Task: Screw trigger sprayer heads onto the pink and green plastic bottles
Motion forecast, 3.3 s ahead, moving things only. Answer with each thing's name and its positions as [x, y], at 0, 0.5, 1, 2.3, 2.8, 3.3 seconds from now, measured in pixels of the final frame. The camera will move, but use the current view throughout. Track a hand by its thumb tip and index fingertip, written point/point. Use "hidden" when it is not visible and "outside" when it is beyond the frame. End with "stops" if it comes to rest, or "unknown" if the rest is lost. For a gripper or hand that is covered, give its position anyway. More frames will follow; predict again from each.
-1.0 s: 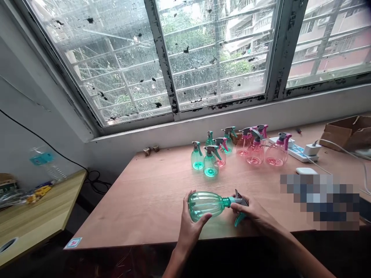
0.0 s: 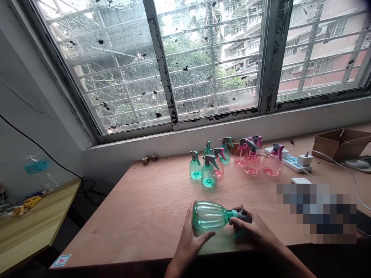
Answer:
left hand: [211, 229]/[195, 200] [210, 228]/[198, 201] [209, 225]/[198, 202] [206, 223]/[197, 203] [210, 228]/[194, 201] [209, 229]/[195, 202]

